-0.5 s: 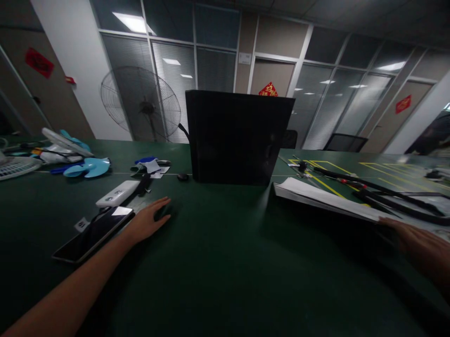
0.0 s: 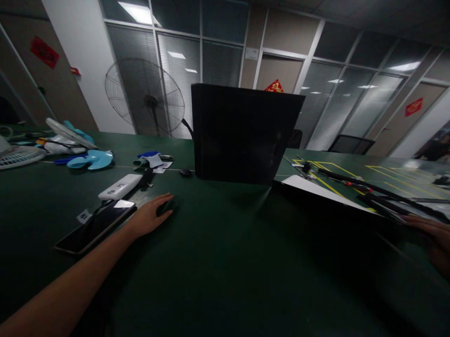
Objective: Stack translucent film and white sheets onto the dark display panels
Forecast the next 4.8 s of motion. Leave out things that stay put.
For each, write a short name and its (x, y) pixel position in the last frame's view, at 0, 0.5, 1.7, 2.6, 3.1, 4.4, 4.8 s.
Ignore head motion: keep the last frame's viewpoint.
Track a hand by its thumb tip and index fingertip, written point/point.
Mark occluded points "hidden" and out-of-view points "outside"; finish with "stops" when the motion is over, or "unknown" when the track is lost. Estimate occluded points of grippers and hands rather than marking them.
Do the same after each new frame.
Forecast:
glossy gray film: hidden hidden hidden (312, 222) (267, 219) (236, 213) (225, 214)
left hand: (173, 211)/(173, 197) (169, 204)/(170, 196) (175, 211)/(174, 211) (172, 213)/(173, 210) (172, 213)/(176, 206) stops

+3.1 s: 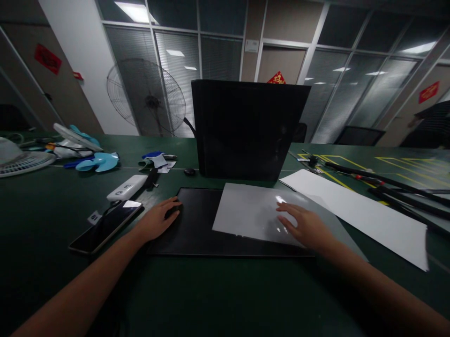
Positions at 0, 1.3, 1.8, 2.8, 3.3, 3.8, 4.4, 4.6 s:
glossy gray film: (274, 215) (242, 210) (231, 211) (230, 222) stops
opaque white sheet: (355, 210) (355, 210) (355, 210) (355, 210) (356, 208) (358, 208) (275, 205) (255, 210)
right hand: (280, 218)/(276, 211) (288, 212)/(284, 210) (281, 222)/(276, 213) (292, 211)/(287, 207) (327, 205)/(327, 206) (327, 199)/(333, 204) (287, 230)/(274, 224) (281, 234)/(271, 230)

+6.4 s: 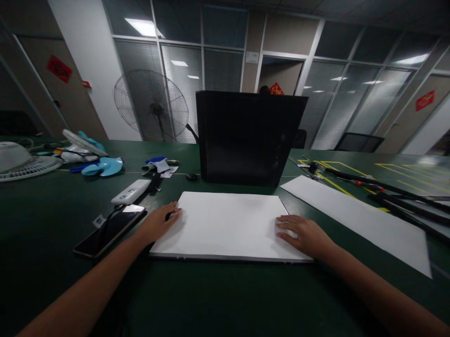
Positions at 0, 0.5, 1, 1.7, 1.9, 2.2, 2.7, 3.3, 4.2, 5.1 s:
translucent frosted sheet: (359, 216) (359, 216) (359, 216) (353, 217) (337, 209) (282, 214) (244, 225) (235, 216) (229, 225) (225, 227)
translucent frosted sheet: hidden hidden hidden (400, 235) (400, 235) (400, 235) (400, 235) (400, 235) (400, 235) (361, 218)
right hand: (279, 237)/(273, 227) (282, 267)/(263, 240) (295, 220)/(289, 205) (327, 208)/(329, 209) (316, 210)/(318, 211) (287, 236)/(277, 229) (286, 220)/(282, 209) (285, 222)/(287, 220) (281, 248)/(269, 229) (325, 214)/(326, 214)

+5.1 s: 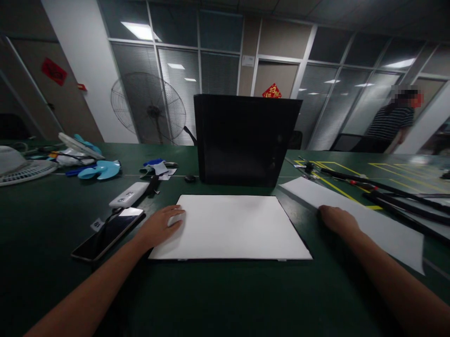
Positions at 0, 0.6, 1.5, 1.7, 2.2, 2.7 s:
translucent frosted sheet: (355, 216) (306, 221) (249, 218) (237, 224) (229, 227) (228, 226)
right hand: (322, 213)/(323, 213) (290, 229)/(285, 225) (284, 217)/(284, 211) (277, 226)/(273, 216) (280, 258)/(264, 229) (281, 266)/(262, 235)

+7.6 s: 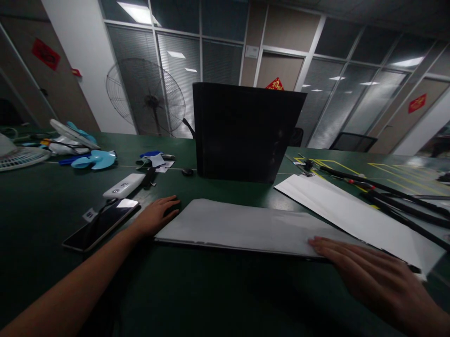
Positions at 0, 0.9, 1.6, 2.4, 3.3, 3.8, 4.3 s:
dark display panel: (260, 253) (226, 191) (223, 255) (221, 251) stops
glossy gray film: (260, 227) (223, 224) (224, 220) stops
translucent frosted sheet: (359, 215) (359, 215) (359, 215) (359, 215) (359, 215) (352, 216) (326, 184)
left hand: (179, 210)/(179, 203) (172, 198)/(173, 197) (175, 207)/(175, 199) (174, 207)/(174, 200) stops
right hand: (343, 269)/(320, 252) (270, 256)/(262, 251) (268, 258)/(255, 246) (269, 226)/(272, 213) (320, 205)/(329, 198) (322, 208)/(327, 211) (343, 201)/(340, 196)

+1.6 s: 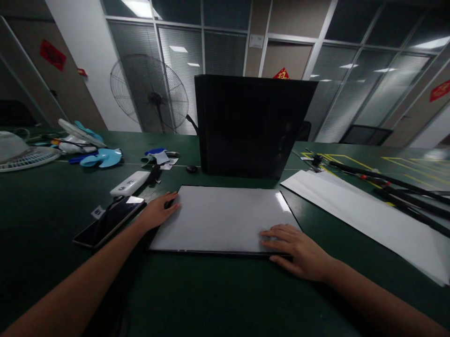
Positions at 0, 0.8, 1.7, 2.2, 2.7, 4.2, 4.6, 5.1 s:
translucent frosted sheet: (366, 216) (366, 216) (366, 216) (368, 215) (340, 182) (268, 207) (247, 212) (239, 216)
right hand: (275, 258)/(261, 245) (276, 224)/(279, 211) (330, 202)/(339, 195) (333, 205)/(337, 208) (356, 199)/(353, 194) (306, 212)/(302, 207) (295, 218)/(289, 207) (295, 216)/(290, 202)

